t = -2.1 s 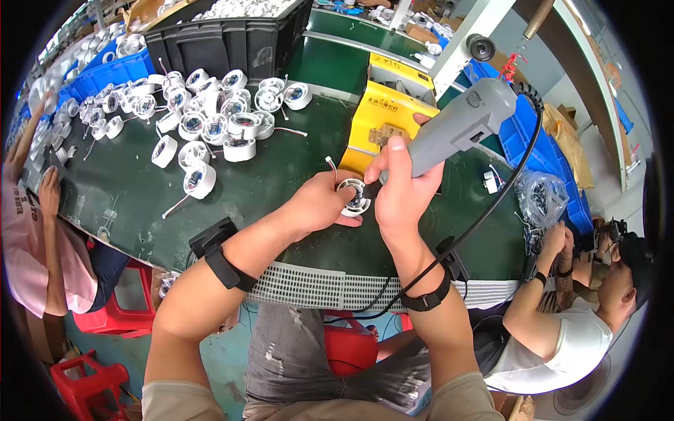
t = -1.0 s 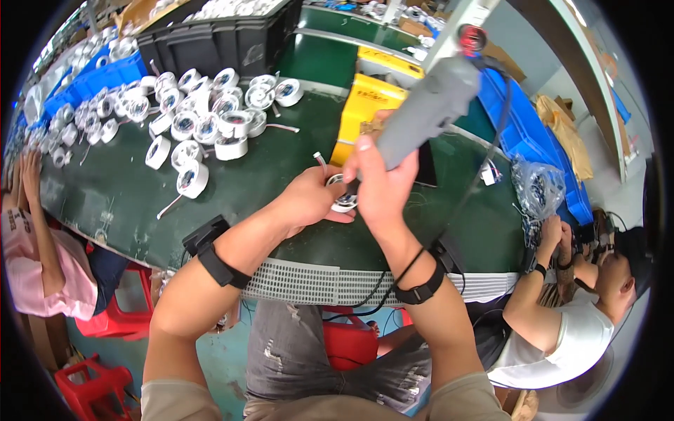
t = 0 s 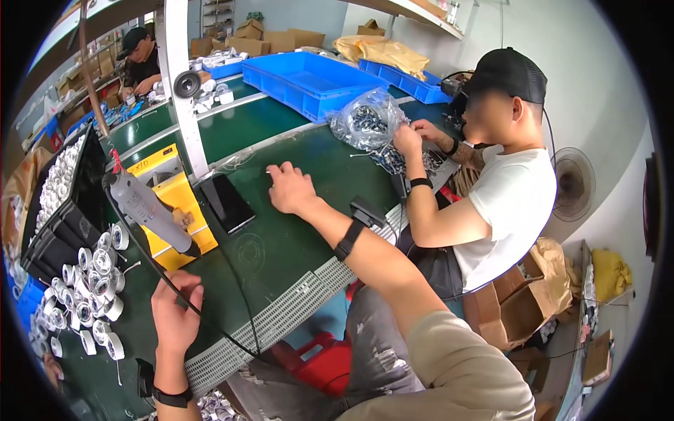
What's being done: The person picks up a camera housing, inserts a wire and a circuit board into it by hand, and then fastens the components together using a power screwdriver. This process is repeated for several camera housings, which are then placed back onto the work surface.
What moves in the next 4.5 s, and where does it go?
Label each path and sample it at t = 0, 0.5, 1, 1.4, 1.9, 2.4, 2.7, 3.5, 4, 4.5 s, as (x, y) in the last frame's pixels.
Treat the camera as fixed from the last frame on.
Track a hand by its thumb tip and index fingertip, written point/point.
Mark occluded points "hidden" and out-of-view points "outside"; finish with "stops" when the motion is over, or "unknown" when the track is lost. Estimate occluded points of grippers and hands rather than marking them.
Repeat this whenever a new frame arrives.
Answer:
white round camera housing: (247, 206) (168, 285) (172, 289) (176, 298) (185, 292) (183, 295) (191, 298) (183, 293) (190, 297) (204, 291)
left hand: (198, 292)/(194, 283) (182, 291)/(151, 264) (170, 326)/(156, 281) (187, 325)/(177, 286) (181, 300)/(182, 265) (158, 282)/(188, 271) (170, 282)/(195, 273) (173, 298)/(168, 263) (175, 299)/(169, 260) (195, 286)/(194, 265)
right hand: (273, 193)/(274, 169) (168, 305)/(145, 262) (180, 304)/(179, 296) (190, 295)/(182, 296) (199, 287)/(198, 286) (203, 291)/(207, 291) (202, 294)/(207, 288) (191, 279)/(182, 275) (193, 295)/(182, 277) (185, 259)/(177, 233)

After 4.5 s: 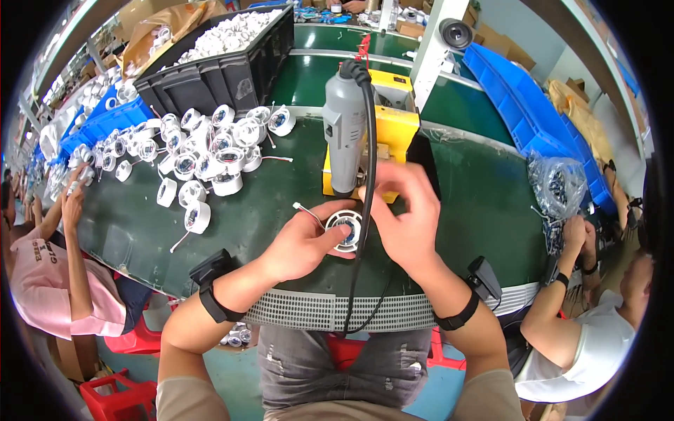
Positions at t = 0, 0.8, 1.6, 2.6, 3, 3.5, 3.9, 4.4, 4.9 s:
grey power screwdriver: (343, 128) (440, 91) (431, 94) (442, 91) (439, 90) (422, 135) (409, 132) (405, 131) hidden
left hand: (350, 226)/(358, 204) (343, 214)/(348, 204) (342, 211)/(349, 206) stops
right hand: (364, 196)/(376, 166) (398, 99)/(420, 78) (388, 104)/(408, 86) (400, 97)/(415, 80) (397, 100)/(411, 85) (373, 150)/(389, 120) (358, 154)/(375, 126) (353, 154)/(368, 127) unknown

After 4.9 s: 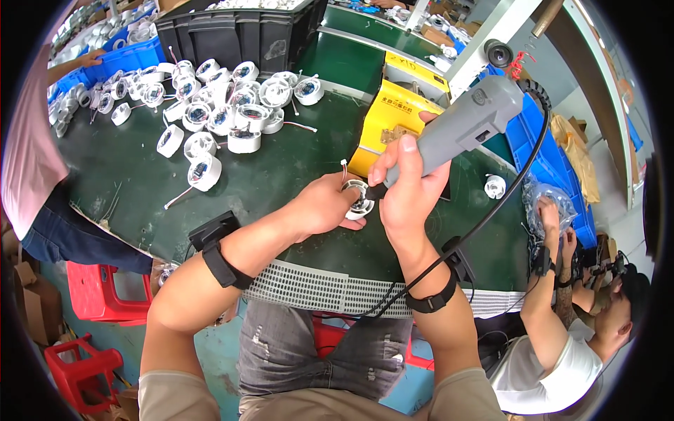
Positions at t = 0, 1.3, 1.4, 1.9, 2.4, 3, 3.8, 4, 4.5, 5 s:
white round camera housing: (495, 186) (495, 184) (495, 184) (406, 213) (383, 232) (380, 207) (386, 212) (383, 203) (390, 210) (394, 214)
left hand: (361, 187)/(365, 191) (286, 142)/(293, 109) (308, 149)/(309, 138) (375, 184)/(394, 194) (378, 228)/(383, 215) (366, 182)/(384, 184) (382, 205)/(390, 189) (369, 187)/(384, 175) (375, 207)/(395, 182) (382, 214)/(404, 178)

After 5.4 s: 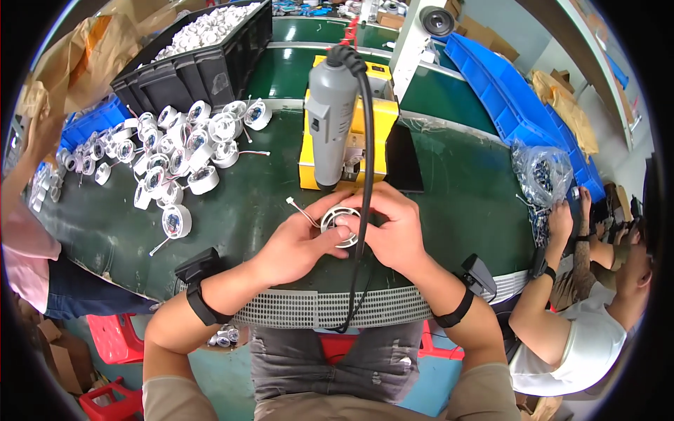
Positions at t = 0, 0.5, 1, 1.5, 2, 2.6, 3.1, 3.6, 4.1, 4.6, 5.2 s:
grey power screwdriver: (331, 122) (395, 93) (413, 73) (415, 71) (413, 75) (398, 126) (384, 131) (382, 132) (397, 125) (387, 127) (377, 125)
white round camera housing: (341, 226) (334, 223) (335, 221) (335, 221) (335, 221) (333, 218) (332, 218) (332, 218) (331, 217) stops
left hand: (345, 227)/(348, 188) (337, 218)/(342, 208) (335, 217)/(340, 207) (333, 216)/(339, 206) (335, 216)/(341, 206) (332, 211)/(341, 205) (332, 211)/(340, 206) (332, 212)/(341, 207) (331, 211)/(339, 204) stops
right hand: (346, 221)/(349, 204) (360, 130)/(382, 83) (393, 74)/(392, 63) (386, 79)/(387, 68) (388, 84)/(388, 73) (376, 143)/(376, 119) (352, 151)/(361, 125) (359, 150)/(356, 131) (373, 140)/(368, 122) (360, 147)/(358, 127) (345, 152)/(343, 133)

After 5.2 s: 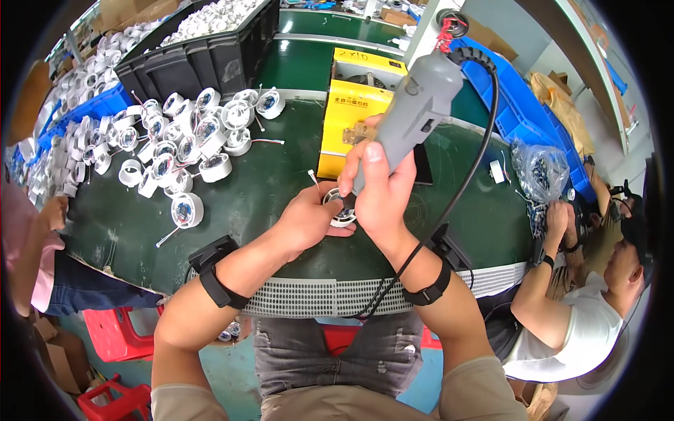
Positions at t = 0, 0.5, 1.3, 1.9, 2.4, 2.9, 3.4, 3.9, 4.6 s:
grey power screwdriver: (411, 116) (371, 111) stops
white round camera housing: (497, 172) (497, 172) (388, 189) (352, 214) (345, 207) (335, 205) (346, 208) (352, 216) (342, 193)
left hand: (342, 200)/(348, 193) (206, 134)/(179, 104) (300, 179)/(320, 176) (317, 220)/(322, 186) (320, 190)/(325, 182) (318, 175)/(339, 182) (332, 185)/(348, 182) (336, 189)/(353, 184) (314, 184)/(331, 170)
right hand: (374, 140)/(367, 122) (429, 120)/(466, 112) (339, 211)/(379, 159) (339, 223)/(331, 182) (360, 195)/(354, 191) (358, 219)/(359, 221) (358, 215)/(364, 213) (358, 210)/(363, 200) (377, 209)/(371, 183)

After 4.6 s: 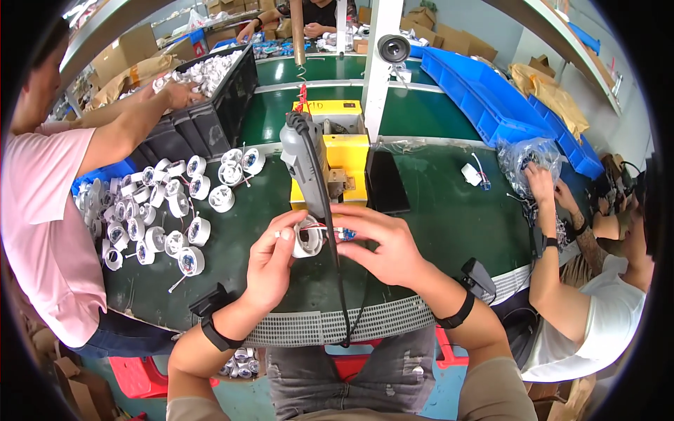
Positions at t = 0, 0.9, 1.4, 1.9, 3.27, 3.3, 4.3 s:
grey power screwdriver: (305, 163) (305, 163) (305, 163) (369, 113) (352, 184) (352, 183) (338, 169)
white round camera housing: (306, 237) (323, 249) (329, 249) (321, 247) (319, 245) (320, 244) (307, 251)
left hand: (288, 230)/(304, 216) (308, 247)/(325, 210) (326, 243)/(332, 230) (318, 242)/(322, 234) (318, 236)/(324, 234) (318, 236)/(324, 234) (303, 237)/(313, 227)
right hand: (344, 245)/(334, 223) (336, 249)/(340, 230) (337, 224)/(346, 196) (363, 112)/(365, 97) (331, 197)/(335, 169) (330, 199)/(334, 169) (300, 207)/(322, 168)

